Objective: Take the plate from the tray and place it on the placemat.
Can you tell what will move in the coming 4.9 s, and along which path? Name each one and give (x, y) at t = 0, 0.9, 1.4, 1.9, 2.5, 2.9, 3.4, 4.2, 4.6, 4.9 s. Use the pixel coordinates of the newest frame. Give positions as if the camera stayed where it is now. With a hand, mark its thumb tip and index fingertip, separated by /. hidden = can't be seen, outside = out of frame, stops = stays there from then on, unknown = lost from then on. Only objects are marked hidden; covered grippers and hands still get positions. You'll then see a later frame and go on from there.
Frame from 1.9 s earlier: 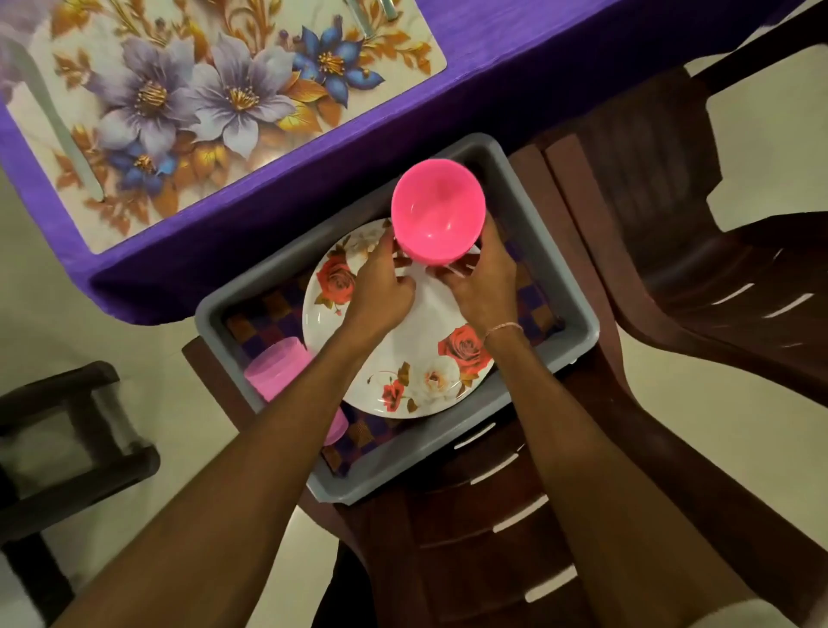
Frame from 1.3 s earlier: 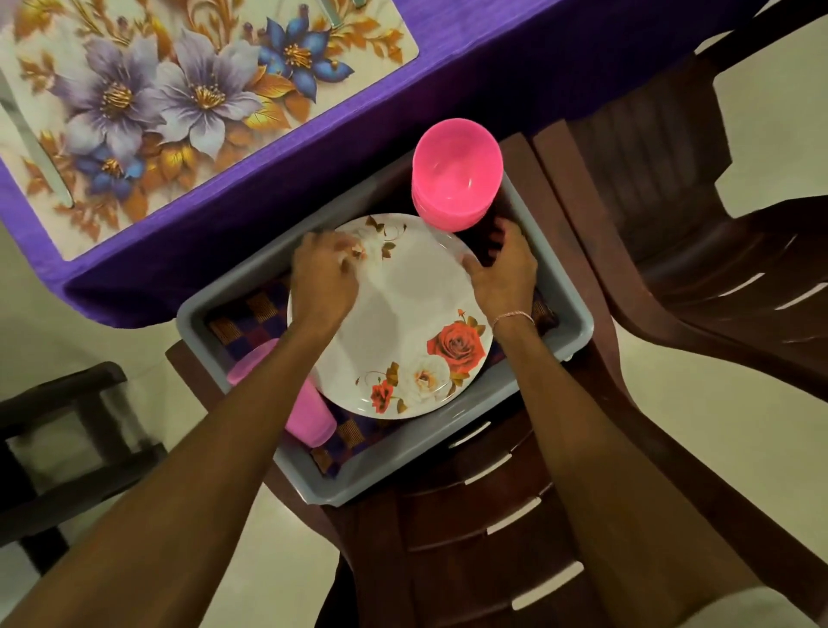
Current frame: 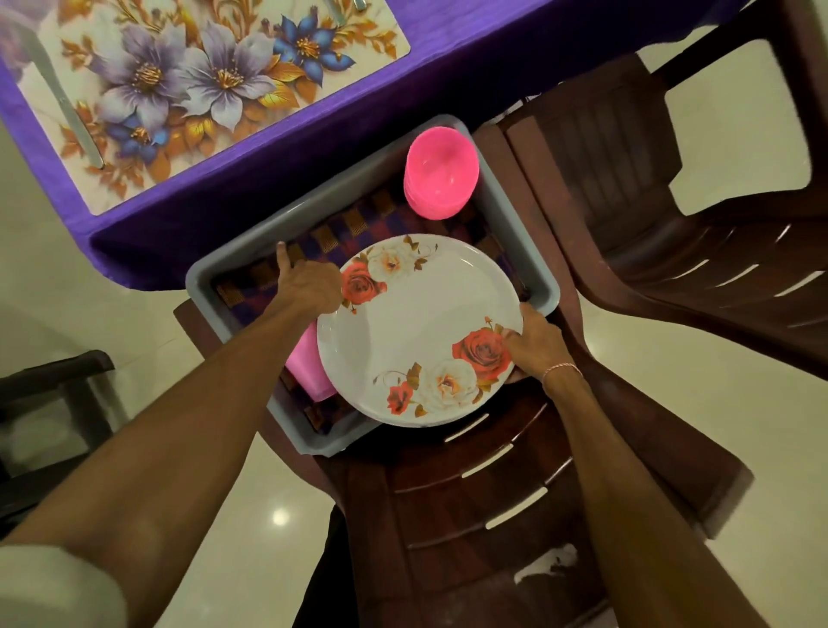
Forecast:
white plate with rose pattern: (419, 329) (210, 427) outside (32, 128) (168, 24) (199, 31) (202, 33) (196, 42) (184, 31) (159, 15)
left hand: (326, 292)/(322, 300) outside/(52, 363) outside outside outside outside outside outside outside outside
right hand: (503, 329)/(507, 315) (355, 401)/(340, 364) (128, 328)/(145, 314) (195, 195)/(207, 160) (287, 69)/(313, 50) (295, 70)/(325, 51) (292, 71)/(327, 50) (289, 97)/(307, 83) (284, 84)/(298, 72) (260, 51)/(282, 53)

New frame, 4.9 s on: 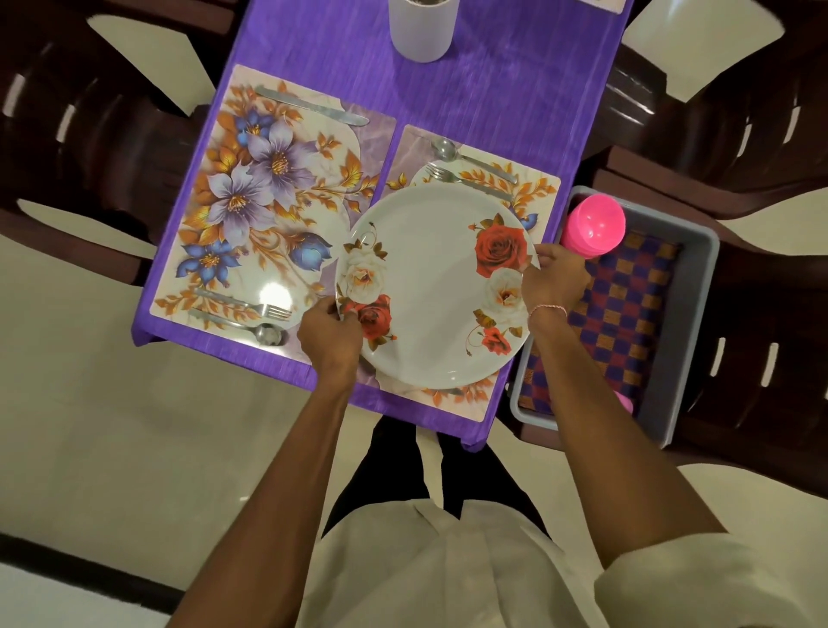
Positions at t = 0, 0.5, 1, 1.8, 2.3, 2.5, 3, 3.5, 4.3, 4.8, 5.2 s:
white plate with rose pattern: (436, 285) (336, 267) (248, 204) (260, 204) (259, 205) (259, 204) (259, 211) (255, 210) (261, 202) (234, 192) outside
left hand: (346, 311)/(351, 304) (207, 280)/(215, 277) (136, 223)/(139, 220) (164, 225)/(164, 227) (160, 224)/(161, 224) (162, 225)/(162, 226) (160, 234)/(160, 233) (159, 236)/(158, 233) (166, 229)/(164, 227) (133, 228)/(130, 223) outside
right hand: (529, 259)/(536, 249) (428, 223)/(444, 218) (342, 178)/(347, 168) (340, 179)/(352, 167) (339, 175)/(353, 165) (337, 172)/(353, 165) (343, 180)/(358, 170) (341, 164)/(353, 159) (342, 151)/(350, 147) (327, 146)/(340, 134) (85, 139)/(99, 128)

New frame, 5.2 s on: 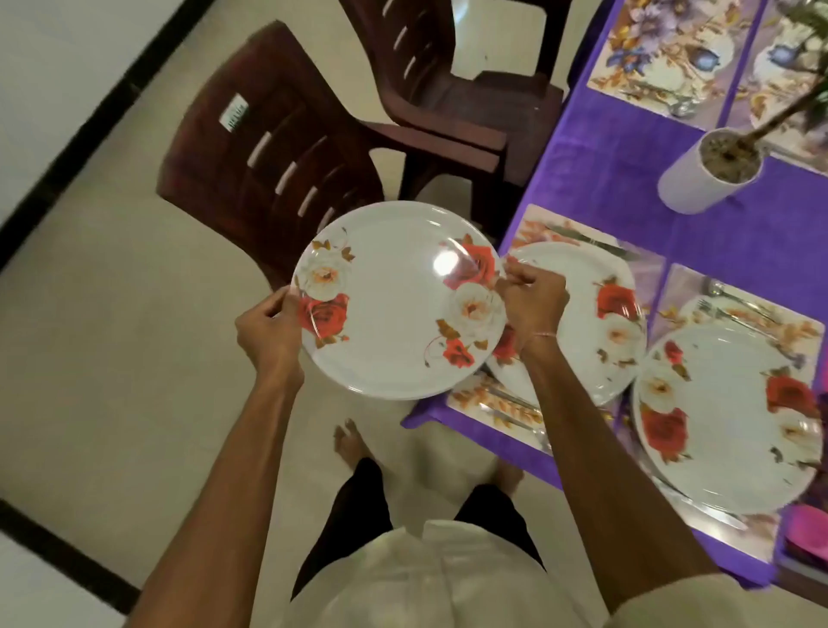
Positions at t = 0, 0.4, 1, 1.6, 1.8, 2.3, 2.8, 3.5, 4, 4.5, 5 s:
white plate with rose pattern: (399, 299) (213, 238) (167, 100) (219, 0) outside outside outside outside outside outside (691, 18)
left hand: (295, 292)/(288, 286) (87, 222)/(90, 210) (75, 53)/(92, 41) outside outside outside outside outside outside outside (760, 2)/(755, 15)
right hand: (495, 274)/(501, 266) (321, 225)/(329, 210) (251, 117)/(265, 108) (263, 40)/(277, 39) (260, 17)/(275, 22) outside outside outside outside outside (636, 35)/(624, 46)

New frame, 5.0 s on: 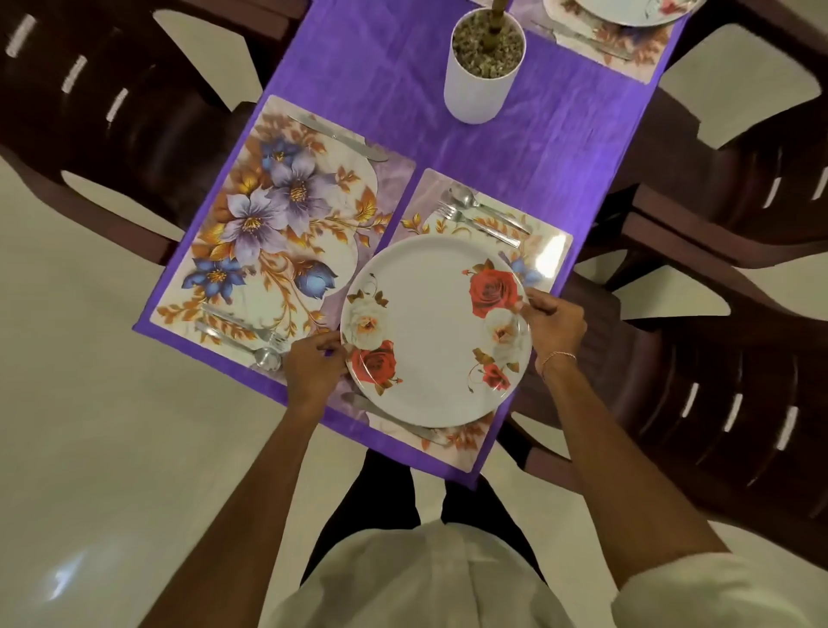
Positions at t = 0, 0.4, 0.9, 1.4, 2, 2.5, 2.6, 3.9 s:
white plate with rose pattern: (436, 330) (435, 330) (439, 323) (433, 323) (292, 283) (274, 230) stops
left hand: (343, 348)/(344, 338) (349, 342)/(340, 335) (347, 332)/(342, 330) (335, 332)/(333, 325) (170, 293)/(163, 279) (185, 242)/(183, 232) (189, 237)/(186, 229) (189, 240)/(179, 235)
right hand: (516, 300)/(527, 289) (517, 303)/(525, 300) (523, 294)/(534, 291) (533, 284)/(544, 285) (402, 254)/(407, 239) (369, 221)/(371, 207) (369, 219)/(372, 204) (368, 212)/(378, 198)

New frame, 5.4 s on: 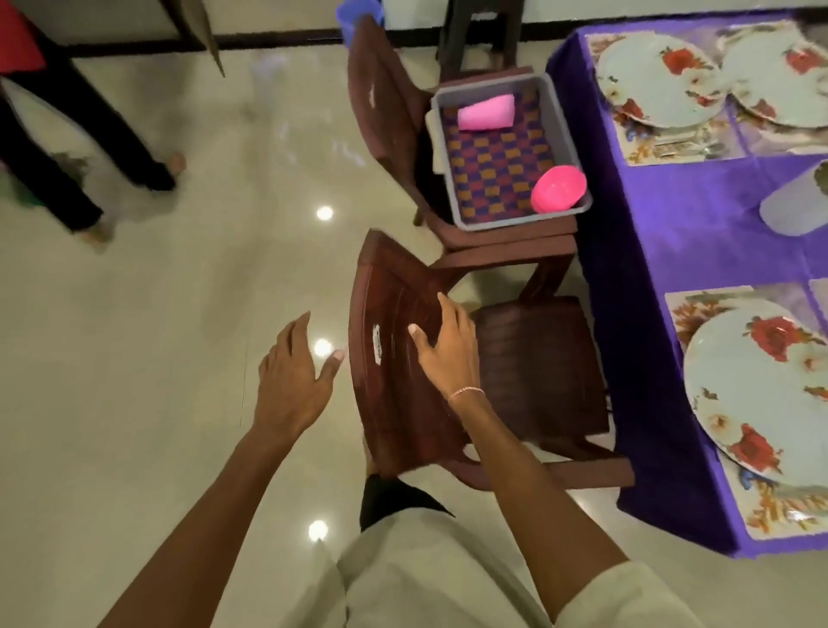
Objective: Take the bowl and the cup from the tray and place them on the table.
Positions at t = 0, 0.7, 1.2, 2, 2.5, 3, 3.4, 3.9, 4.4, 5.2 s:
small pink bowl: (559, 189) (559, 189) (559, 189) (559, 189) (561, 191) (542, 134) (547, 22) outside (685, 54) (691, 111)
small pink bowl: hidden hidden hidden hidden hidden hidden hidden hidden outside (720, 22)
left hand: (337, 349)/(304, 314) (363, 167)/(369, 131) (394, 51)/(407, 16) (488, 93)/(507, 94) (583, 162)/(586, 178) (567, 102)/(554, 127) outside/(557, 26) outside outside outside/(741, 16)
right hand: (414, 324)/(442, 295) (420, 216)/(462, 215) (418, 99)/(457, 103) (495, 130)/(506, 158) (557, 183)/(560, 206) (532, 132)/(551, 145) (554, 12)/(568, 18) outside (669, 28)/(680, 47) (685, 83)/(689, 103)

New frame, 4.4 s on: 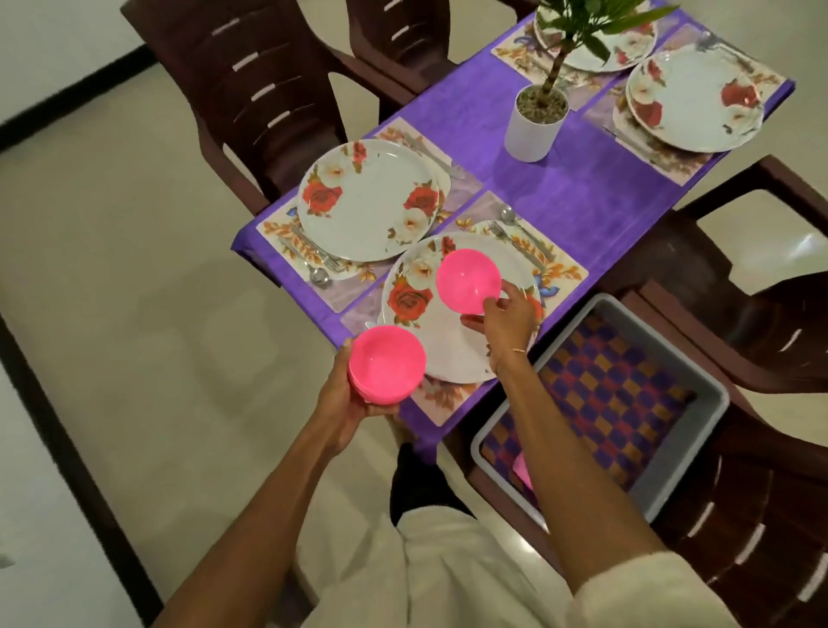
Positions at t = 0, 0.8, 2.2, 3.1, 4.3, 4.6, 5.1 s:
small pink bowl: (468, 281) (463, 257) (470, 259) (470, 259) (470, 259) hidden hidden
small pink bowl: (387, 363) (383, 272) (376, 226) (363, 233) (363, 233) (363, 233) hidden
small pink bowl: hidden hidden (294, 241) (280, 241) (100, 9) outside outside
small pink bowl: hidden hidden hidden hidden (62, 9) outside outside
left hand: (355, 338)/(380, 346) (358, 230)/(381, 252) (275, 216)/(294, 221) (261, 214)/(281, 218) outside outside outside
right hand: (484, 306)/(496, 282) (474, 270)/(489, 255) (393, 225)/(402, 216) (384, 212)/(400, 219) (115, 4)/outside outside outside

